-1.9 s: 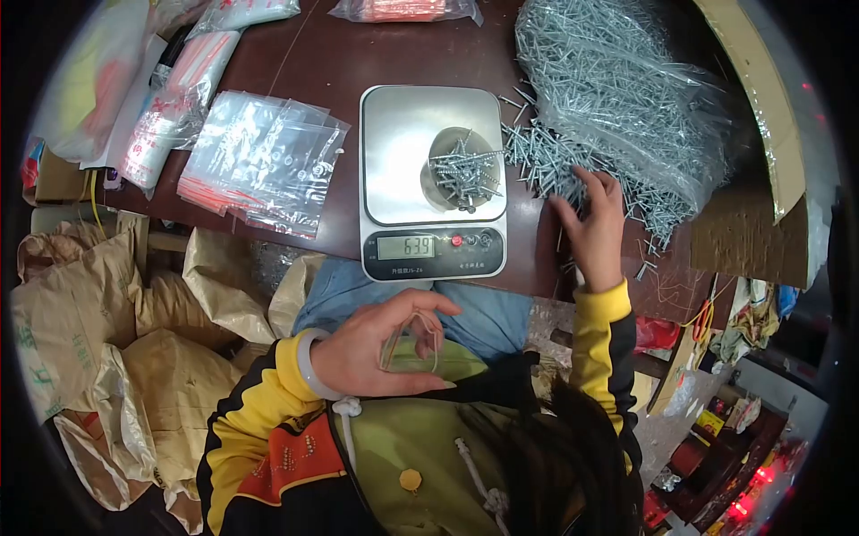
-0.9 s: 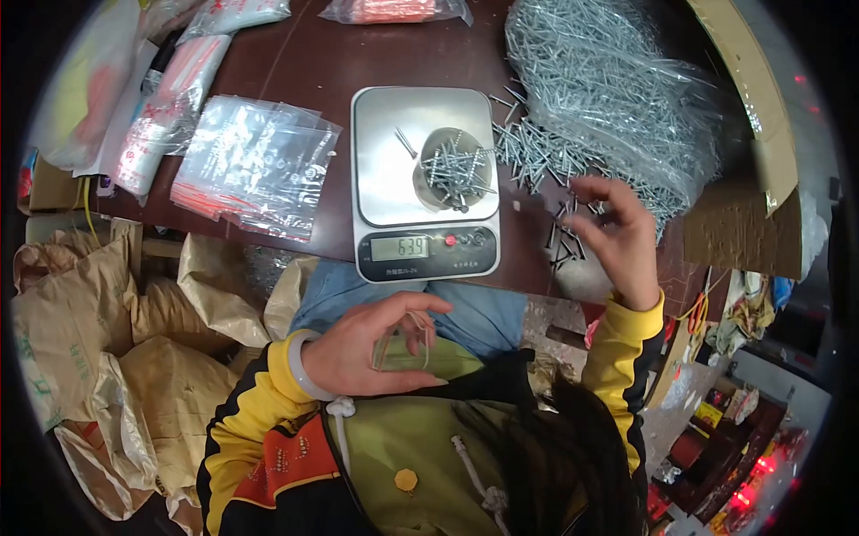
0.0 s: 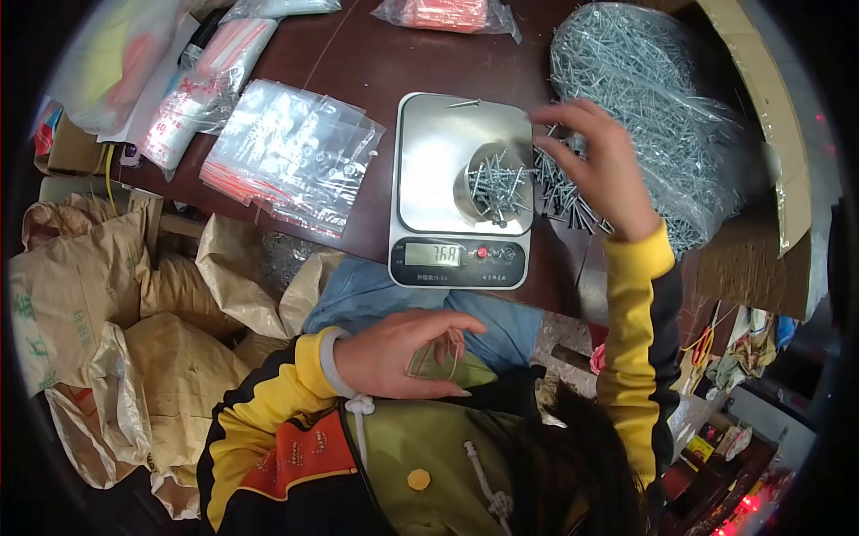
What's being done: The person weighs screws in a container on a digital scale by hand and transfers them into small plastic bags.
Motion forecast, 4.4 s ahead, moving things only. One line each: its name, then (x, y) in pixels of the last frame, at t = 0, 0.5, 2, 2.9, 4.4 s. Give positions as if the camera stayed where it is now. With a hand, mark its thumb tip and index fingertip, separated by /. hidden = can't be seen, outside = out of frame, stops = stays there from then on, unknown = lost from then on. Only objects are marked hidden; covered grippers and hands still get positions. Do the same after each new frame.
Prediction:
small clear zip bag: (436, 354) (425, 355) (336, 293) (345, 293) (344, 279)
left hand: (453, 395)/(484, 327) (448, 397)/(472, 327) (376, 326)/(355, 229) (384, 322)/(367, 233) (376, 302)/(357, 217)
right hand: (544, 141)/(538, 118) (453, 95)/(450, 92) (498, 258)/(575, 178) (457, 205)/(471, 134) (523, 222)/(541, 175)

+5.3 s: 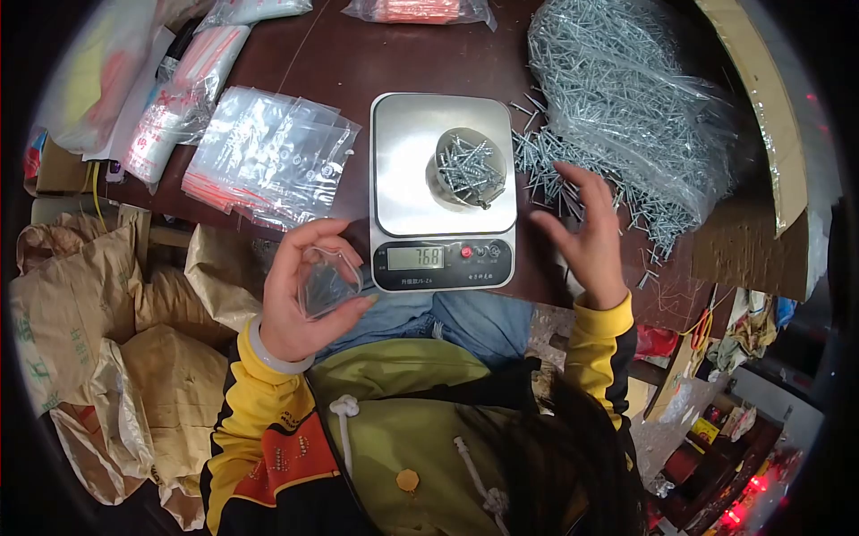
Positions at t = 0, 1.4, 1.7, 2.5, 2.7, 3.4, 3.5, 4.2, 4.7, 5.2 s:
small translucent plastic cup: (466, 169) (566, 183) (449, 172) stops
small clear zip bag: (329, 281) (339, 291) (327, 284) (319, 286) (317, 285) (316, 288) (316, 285) (311, 283) (308, 281) (316, 285)
bunch of silver screws: hidden hidden hidden (581, 162) (603, 157) (451, 169) stops
left hand: (367, 305)/(340, 221) (374, 316)/(354, 234) (363, 310)/(339, 229) (358, 309)/(331, 227) (355, 306)/(329, 224) (354, 310)/(326, 229) (352, 308)/(325, 228) (349, 305)/(319, 224) (349, 302)/(318, 222) (353, 309)/(325, 224)
right hand: (537, 217)/(560, 168) (550, 220)/(589, 162) (498, 223)/(555, 139) (572, 172)/(581, 147) (589, 164)/(591, 143) (509, 179)/(503, 143) (545, 194)/(547, 162) (574, 192)/(581, 173) (591, 173)/(592, 157) (481, 132)/(485, 123)

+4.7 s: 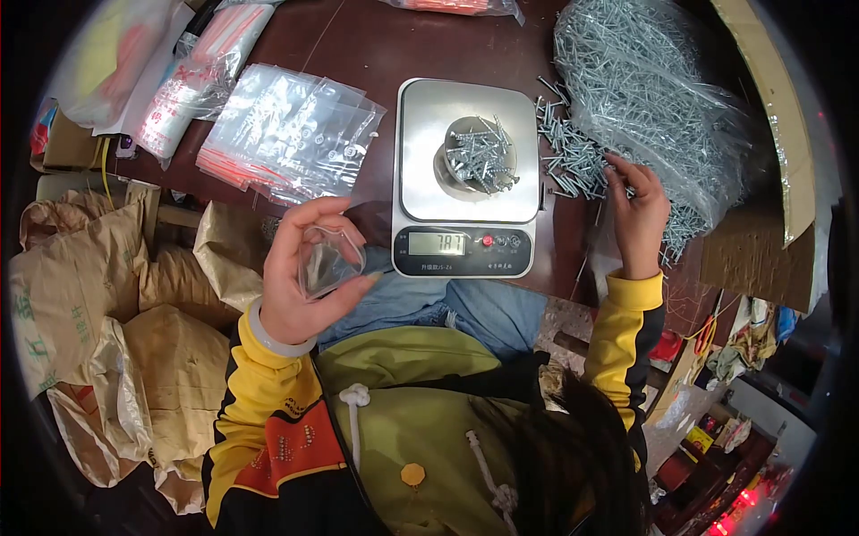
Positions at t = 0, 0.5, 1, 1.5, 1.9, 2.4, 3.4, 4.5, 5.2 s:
small translucent plastic cup: (474, 157) (474, 157) (474, 157) (474, 157) (479, 165) (493, 257) (497, 164) stops
small clear zip bag: (330, 260) (338, 265) (331, 261) (334, 261) (371, 258) (440, 242) (465, 262) (408, 291) hidden
bunch of silver screws: (479, 154) (479, 154) (479, 154) (479, 154) (477, 159) (435, 249) (440, 274) (325, 316) hidden
left hand: (370, 284)/(344, 200) (375, 292)/(352, 203) (371, 286)/(346, 200) (373, 285)/(348, 199) (410, 286)/(396, 196) (486, 260)/(478, 165) (478, 306)/(490, 265) (366, 324)/(360, 318) (281, 253)/(277, 250)
right hand: (611, 171)/(613, 155) (511, 121)/(514, 113) (601, 154)/(607, 140) (577, 187)/(590, 150) (471, 202)/(494, 127) (521, 273)/(450, 193) (516, 282)/(531, 259) (561, 276)/(575, 245) (597, 180)/(609, 158)

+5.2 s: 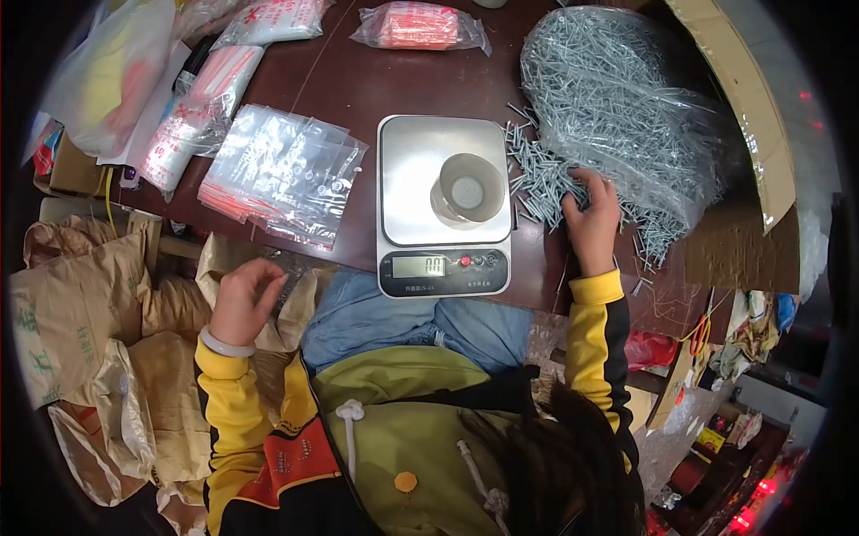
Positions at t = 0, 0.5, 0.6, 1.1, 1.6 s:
bunch of silver screws: (577, 192) (583, 171) (545, 173) (464, 186) (464, 186)
left hand: (278, 280)/(274, 277) (292, 280)/(290, 274) (296, 281)/(295, 276) (295, 278)/(295, 272) (305, 285)/(304, 279)
right hand: (570, 196)/(579, 173) (579, 182)/(569, 160) (543, 183)/(530, 157) (614, 261)/(641, 232) (532, 226)/(569, 177)

